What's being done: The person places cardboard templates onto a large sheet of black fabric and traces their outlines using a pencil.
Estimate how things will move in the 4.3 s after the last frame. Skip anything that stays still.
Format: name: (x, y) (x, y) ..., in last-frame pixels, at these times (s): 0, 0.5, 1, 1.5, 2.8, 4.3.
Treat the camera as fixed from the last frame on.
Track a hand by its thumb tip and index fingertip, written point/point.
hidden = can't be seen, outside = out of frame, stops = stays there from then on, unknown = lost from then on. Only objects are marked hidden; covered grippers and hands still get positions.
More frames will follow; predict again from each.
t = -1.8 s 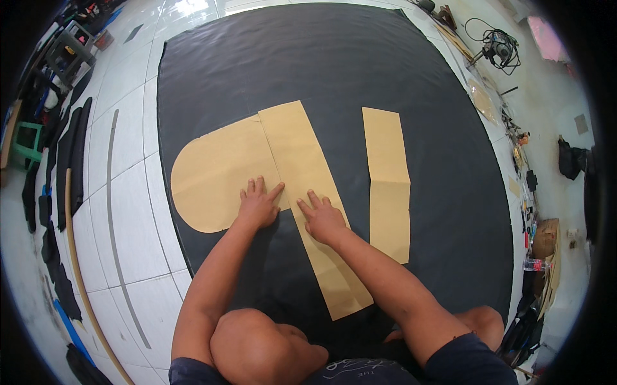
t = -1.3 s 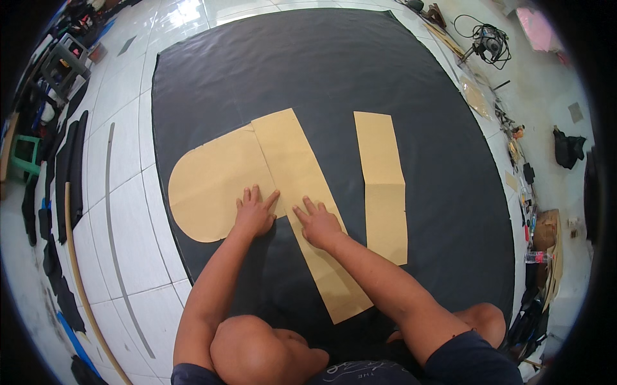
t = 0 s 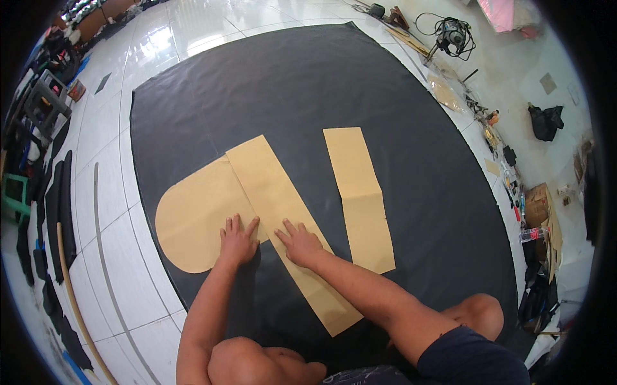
rounded D-shaped cardboard template: (207, 216) (207, 225) (219, 265) (254, 314) (249, 305) (254, 300)
left hand: (257, 243)/(256, 217) (251, 256)/(237, 230) (257, 292)/(245, 265) (306, 327)/(283, 313) (300, 318)/(279, 303) (159, 274)/(149, 268)
right hand: (290, 249)/(276, 230) (290, 247)/(275, 228) (284, 253)/(273, 231) (287, 251)/(274, 229) (285, 251)/(273, 229) (294, 190)/(299, 182)

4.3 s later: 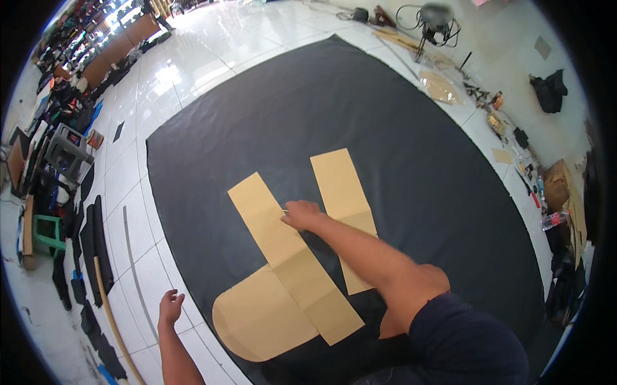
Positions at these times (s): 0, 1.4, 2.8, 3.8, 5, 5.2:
yellow pencil: (284, 211) outside (333, 263) (331, 250) stops
left hand: (182, 296)/(175, 291) (175, 291)/(167, 286) (177, 289)/(170, 283) (180, 287)/(172, 280) stops
right hand: (284, 220)/(290, 212) outside (338, 279)/(337, 263) (337, 264)/(338, 250) stops

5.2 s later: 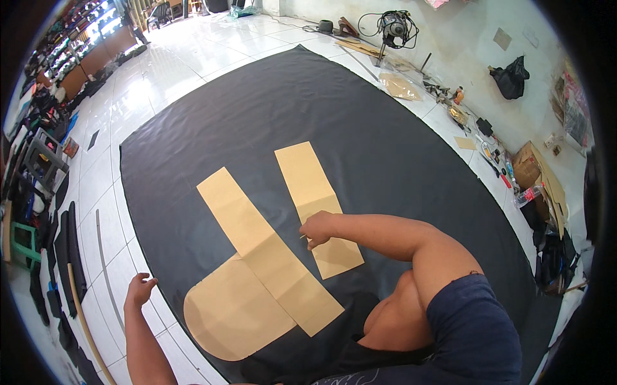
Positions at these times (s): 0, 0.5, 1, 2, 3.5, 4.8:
yellow pencil: (303, 237) (303, 237) (303, 236) (305, 237) (307, 241) (332, 289)
left hand: (155, 280)/(147, 275) (156, 279)/(147, 274) (155, 279)/(146, 274) (155, 278)/(146, 272) (168, 315)/(160, 305) (223, 310)/(215, 294)

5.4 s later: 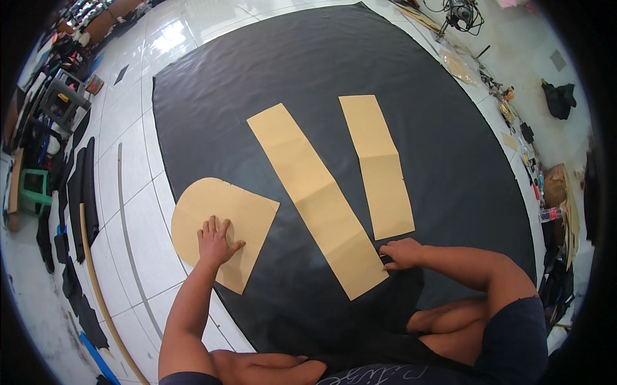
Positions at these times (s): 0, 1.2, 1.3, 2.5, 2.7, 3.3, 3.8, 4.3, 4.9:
rounded D-shaped cardboard template: (223, 231) (229, 182) (230, 182) (230, 185) (230, 186) (229, 184) (237, 214) (277, 269) (279, 280)
yellow pencil: (383, 256) (388, 246) (388, 245) (381, 240) (343, 226) (314, 204) (312, 203) stops
left hand: (240, 242)/(225, 218) (243, 213)/(231, 187) (243, 214)/(231, 188) unknown
right hand: (384, 270)/(382, 255) (388, 255)/(389, 246) (388, 253)/(389, 244) (383, 244)/(384, 236) (343, 229)/(340, 216) (313, 207)/(313, 188) (312, 208)/(312, 189) stops

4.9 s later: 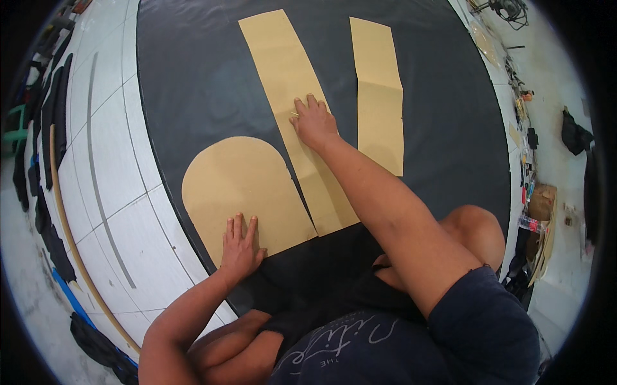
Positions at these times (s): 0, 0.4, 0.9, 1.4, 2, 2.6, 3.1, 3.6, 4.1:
yellow pencil: (295, 115) (293, 115) (292, 116) (291, 120) (354, 77) (423, 40) (407, 56) (305, 52) (298, 54)
right hand: (293, 120)/(299, 100) (291, 120)/(297, 100) (291, 120)/(297, 100) (290, 121)/(297, 101) (298, 85)/(307, 73) (418, 45)/(426, 47) (403, 65)/(408, 65) (311, 53)/(314, 55) (312, 57)/(308, 60)

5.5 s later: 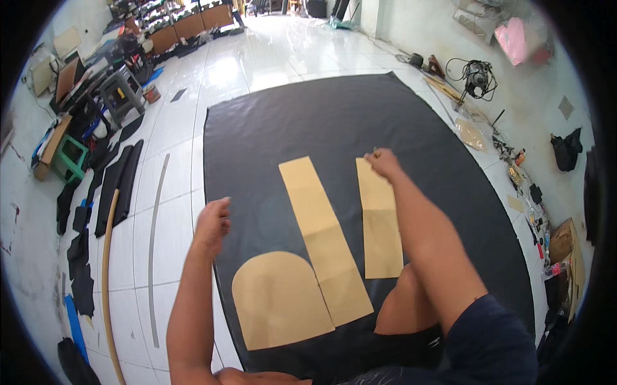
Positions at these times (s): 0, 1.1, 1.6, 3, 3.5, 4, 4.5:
yellow pencil: (374, 151) (398, 174) (393, 173) stops
left hand: (228, 200)/(228, 205) (207, 264)/(198, 261) stops
right hand: (364, 158)/(372, 161) (391, 181)/(398, 182) (384, 181)/(391, 180) stops

